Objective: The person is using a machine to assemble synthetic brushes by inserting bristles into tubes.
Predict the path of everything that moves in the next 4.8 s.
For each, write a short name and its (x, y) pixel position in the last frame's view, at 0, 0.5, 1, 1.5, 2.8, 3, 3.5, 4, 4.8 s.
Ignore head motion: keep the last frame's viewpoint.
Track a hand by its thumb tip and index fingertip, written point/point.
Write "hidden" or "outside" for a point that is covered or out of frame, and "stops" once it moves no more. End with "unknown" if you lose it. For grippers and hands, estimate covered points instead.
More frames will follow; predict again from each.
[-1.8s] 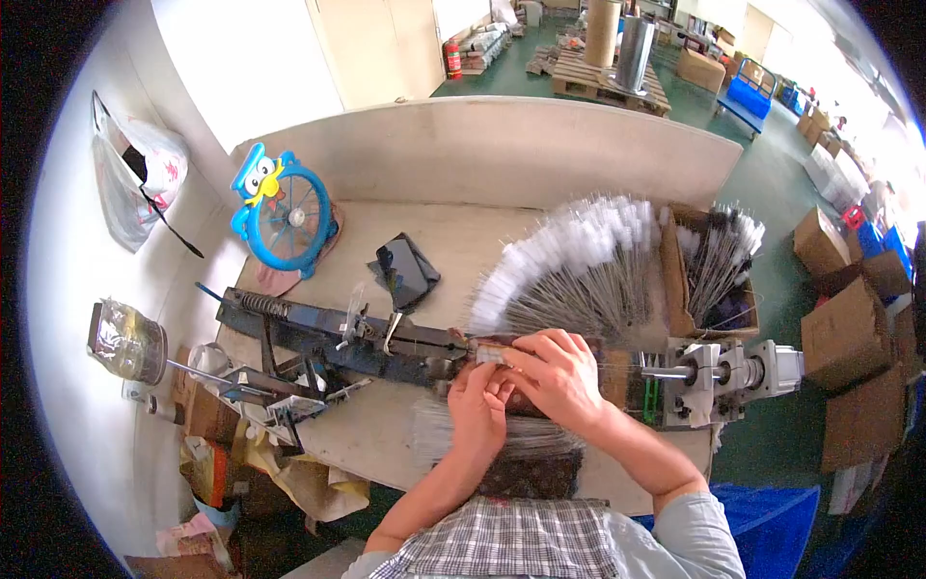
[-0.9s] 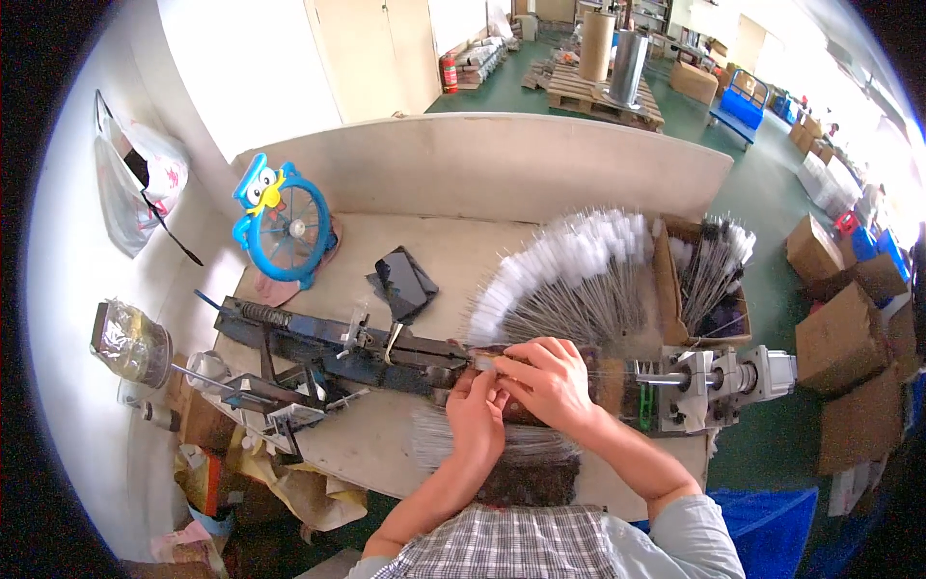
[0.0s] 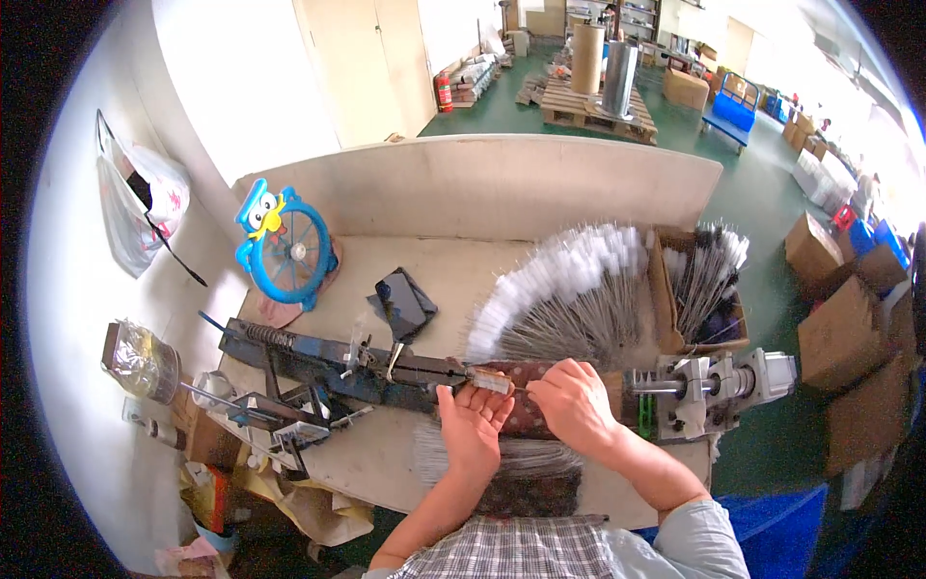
white lever handle: hidden (479, 416) (479, 416) (479, 416) (479, 416) (479, 416) (479, 416) (433, 409) (406, 411)
wire brush with white bristles: (489, 379) (489, 379) (489, 379) (489, 379) (489, 379) (489, 379) (489, 379) (489, 379) (512, 392)
wire brush with white bristles: hidden hidden hidden hidden hidden hidden hidden (568, 446) (552, 328)
left hand: (442, 386)/(484, 376) (421, 428)/(423, 415) (345, 452)/(341, 445) (355, 431)/(347, 425) (323, 458)/(337, 460) (268, 463)/(265, 461) (354, 456)/(360, 450) (420, 387)/(452, 399) (589, 377)/(588, 373)
right hand: (536, 398)/(535, 388) (568, 434)/(560, 424) (565, 435)/(568, 432) (568, 432)/(572, 427) (570, 439)/(572, 432) (567, 439)/(569, 432) (582, 431)/(580, 425) (616, 436)/(609, 426) (628, 359)/(627, 351)

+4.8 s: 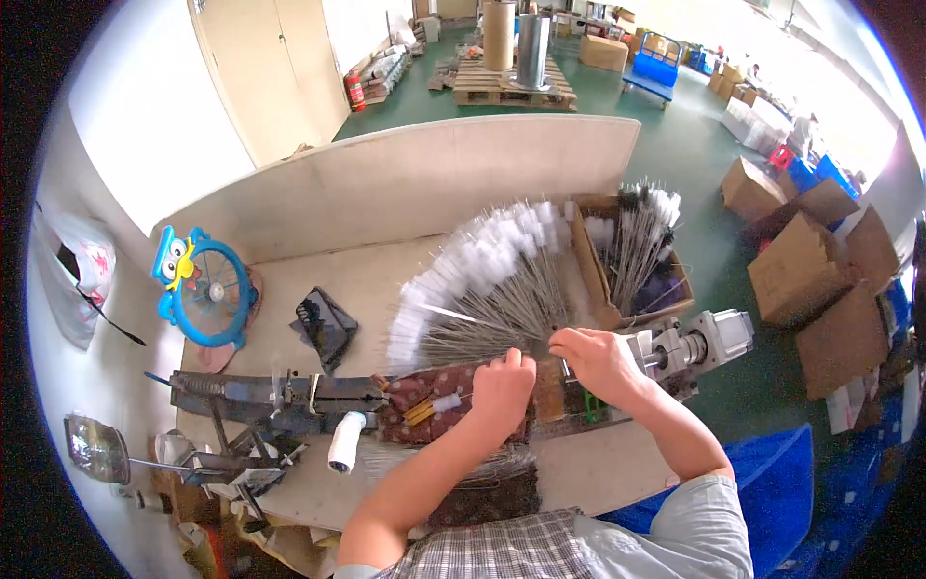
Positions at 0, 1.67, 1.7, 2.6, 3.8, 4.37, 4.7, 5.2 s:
white lever handle: (346, 441) (394, 430) (394, 432) (383, 434) stops
small brass bristle comb: (420, 413) (412, 418) (411, 420) (452, 410) (427, 398) (421, 396) stops
wire brush with white bristles: (485, 323) (486, 388) (486, 388) (486, 388) (421, 389) stops
left hand: (526, 374)/(523, 370) (421, 436)/(413, 436) (420, 438)/(410, 438) (345, 459)/(351, 461) (402, 403)/(430, 409) (405, 402)/(413, 396) (413, 402)/(415, 398) (406, 403)/(412, 400)
right hand: (559, 353)/(558, 344) (437, 419)/(424, 408) (428, 414)/(418, 404) (470, 407)/(452, 395) (425, 391)/(424, 385) (424, 408)/(417, 387) (442, 406)/(431, 389) (424, 410)/(417, 387)

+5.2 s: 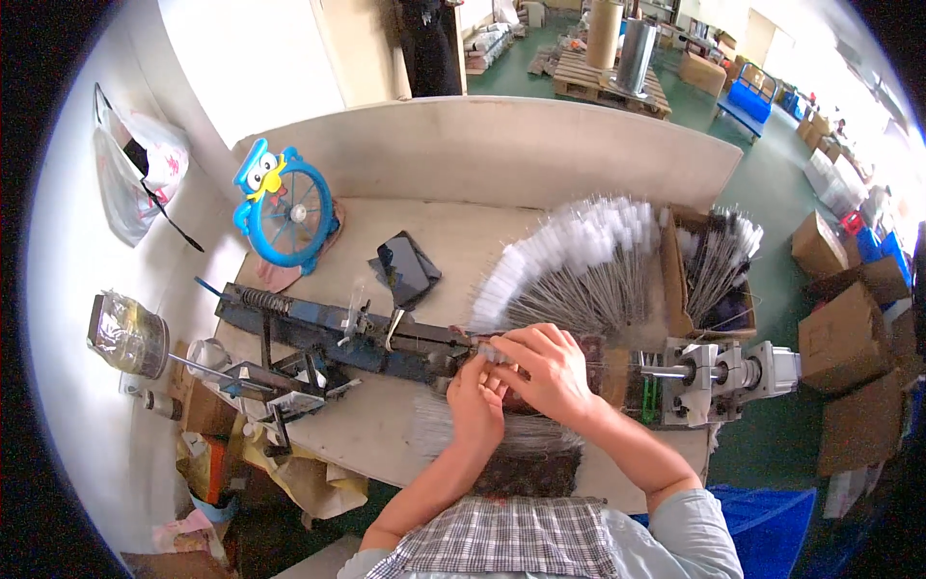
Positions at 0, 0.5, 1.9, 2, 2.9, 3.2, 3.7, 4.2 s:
white lever handle: (477, 377) (477, 377) (477, 377) (477, 377) (477, 377) (467, 365) (424, 377) (424, 377)
small brass bristle comb: (490, 353) (490, 353) (511, 370) (505, 363) stops
wire brush with white bristles: (489, 352) (489, 349) (549, 355) (549, 355) (549, 355) (549, 355) (549, 355) hidden
wire brush with white bristles: hidden hidden hidden hidden (568, 423) (555, 422) (693, 322) (592, 305)
left hand: (482, 359)/(488, 357) (491, 359)/(489, 358) (487, 380)/(479, 362) (464, 395)/(462, 374) (392, 413)/(401, 404) (473, 366)/(499, 377) (550, 397)/(565, 405) (619, 351)/(619, 345)
right hand: (501, 368)/(503, 343) (512, 368)/(511, 350) (561, 394)/(562, 382) (573, 407)/(572, 397) (617, 434)/(607, 428) (615, 433)/(612, 425) (747, 387)/(751, 379) (645, 346)/(644, 335)

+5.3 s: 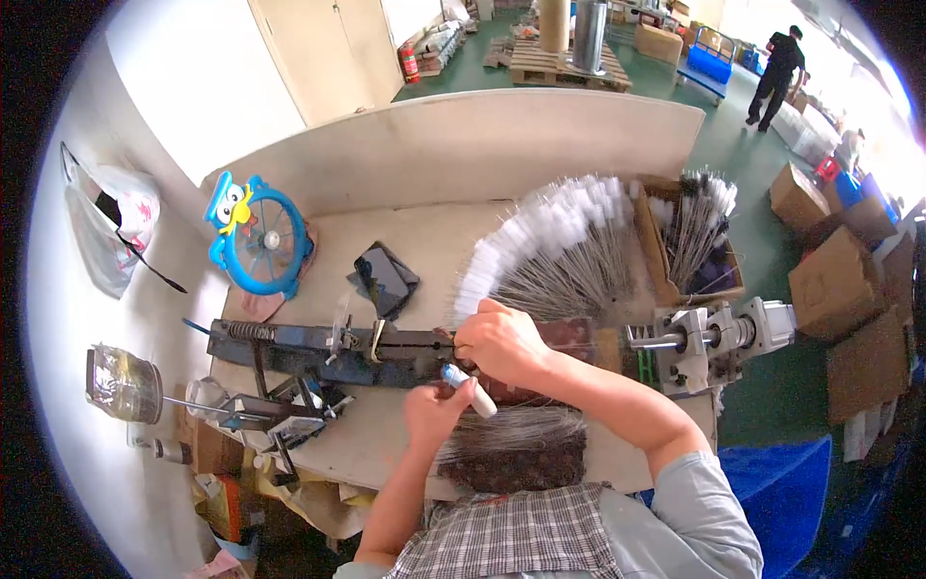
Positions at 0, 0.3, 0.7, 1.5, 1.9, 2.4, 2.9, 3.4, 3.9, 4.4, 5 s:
small brass bristle comb: (492, 359) (492, 359) (484, 372) (521, 346) (539, 359) (477, 344) (477, 347) (477, 350) hidden hidden (475, 350)
wire brush with white bristles: (557, 347) (547, 348) (547, 348) (547, 348) (547, 348) (472, 344) (467, 350) (477, 345) (468, 352) stops
left hand: (472, 384)/(459, 402) (473, 380)/(474, 381) (428, 390)/(416, 387) (450, 400)/(460, 406) (511, 355)/(520, 355) (465, 358)/(477, 360) (442, 355)/(466, 349) (474, 355)/(474, 350) (465, 360)/(468, 360) (476, 355)/(476, 349) (476, 357)/(476, 349)
right hand: (467, 352)/(471, 349) (516, 386)/(497, 374) (495, 381)/(492, 368) (543, 348)/(535, 334) (556, 361)/(549, 347) (487, 348)/(488, 340) (473, 360)/(473, 337) (505, 361)/(498, 345) (491, 366)/(483, 347) (497, 363)/(487, 345) (499, 363)/(493, 346)

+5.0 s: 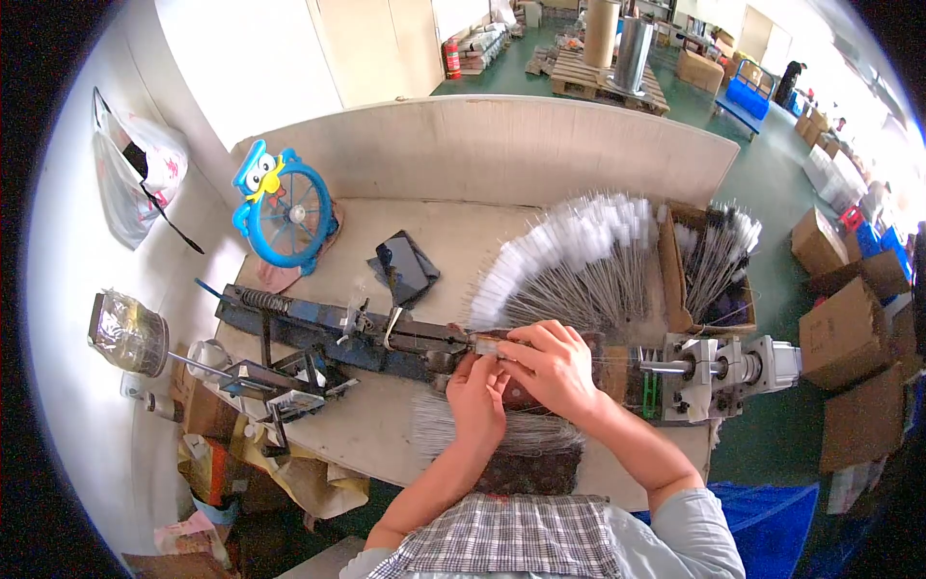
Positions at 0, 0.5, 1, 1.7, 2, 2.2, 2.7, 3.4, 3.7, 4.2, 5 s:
white lever handle: (477, 383) (477, 383) (477, 383) (477, 383) (477, 383) (486, 393) (461, 386) (461, 386) (461, 386) (381, 369) (454, 381)
wire brush with white bristles: (486, 346) (524, 349) (524, 349) (524, 349) (524, 349) (524, 349) (524, 349) hidden hidden hidden hidden
wire brush with white bristles: hidden hidden hidden hidden hidden hidden hidden (552, 332) (508, 365) (564, 358) (546, 356)
left hand: (488, 357)/(488, 349) (440, 353)/(481, 347) (458, 367)/(483, 358) (259, 433)/(272, 431) (376, 418)/(388, 411) (479, 392)/(472, 381) (447, 406)/(478, 421) (586, 323)/(592, 313) (522, 400)/(525, 383) (388, 367)/(411, 383) (477, 391)/(464, 384)
right hand: (509, 366)/(507, 348) (529, 366)/(528, 350) (537, 387)/(538, 373) (572, 455)/(575, 444) (597, 456)/(591, 444) (605, 456)/(595, 446) (664, 419)/(665, 417) (623, 350)/(620, 343) (556, 370)/(556, 363) (472, 349)/(475, 347) (495, 377)/(491, 363)

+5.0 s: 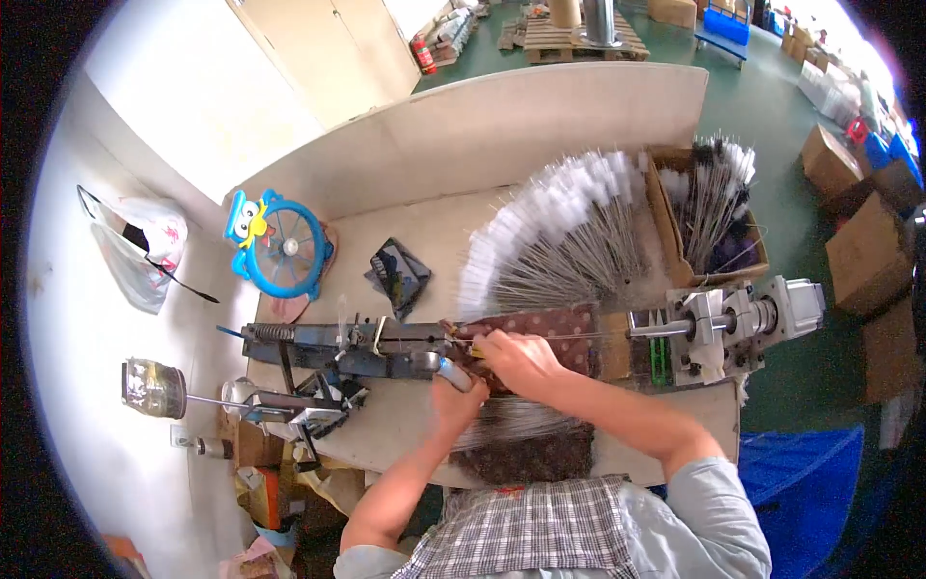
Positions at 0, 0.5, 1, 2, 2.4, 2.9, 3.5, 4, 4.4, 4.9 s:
small brass bristle comb: (476, 352) (501, 368) (508, 337) (486, 321) (492, 340) (485, 341) stops
wire brush with white bristles: (564, 336) (564, 336) (564, 336) (564, 336) (492, 331) (481, 334) stops
left hand: (483, 380)/(471, 375) (354, 403)/(365, 405) (450, 390)/(456, 389) (476, 345)/(485, 346) (462, 339)/(491, 341) (470, 345)/(476, 340) (474, 345)/(474, 343) (478, 344)/(479, 342) (479, 343)/(476, 339) (436, 350)/(474, 336)
right hand: (493, 364)/(486, 352) (511, 374)/(503, 362) (522, 342)/(516, 327) (499, 327)/(499, 317) (490, 337)/(494, 332) (485, 353)/(479, 330) (494, 354)/(485, 335) (494, 352)/(488, 332) (496, 353)/(486, 333) (518, 350)/(517, 331)

